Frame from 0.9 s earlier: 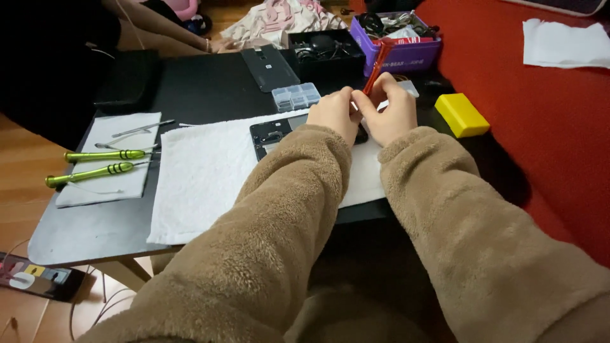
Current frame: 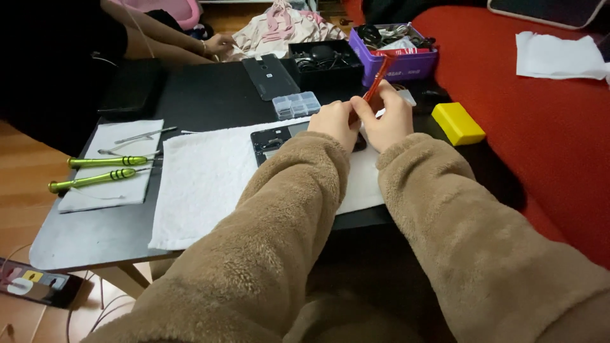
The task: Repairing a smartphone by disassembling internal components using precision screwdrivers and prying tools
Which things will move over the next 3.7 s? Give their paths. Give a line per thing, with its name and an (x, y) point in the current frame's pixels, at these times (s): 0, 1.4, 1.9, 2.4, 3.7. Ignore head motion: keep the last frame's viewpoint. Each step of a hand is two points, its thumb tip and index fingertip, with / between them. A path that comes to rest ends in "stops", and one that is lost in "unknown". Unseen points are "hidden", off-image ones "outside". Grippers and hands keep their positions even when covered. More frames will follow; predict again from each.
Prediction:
red precision screwdriver: (376, 82) (370, 81) (362, 80) (367, 79) (373, 78)
left hand: (357, 124)/(357, 121) (358, 121)/(355, 119) (356, 120)/(359, 109) (359, 121)/(360, 89) (364, 126)/(358, 101)
right hand: (355, 97)/(365, 100) (352, 93)/(369, 99) (362, 91)/(356, 85) (360, 92)/(361, 91) (358, 89)/(373, 97)

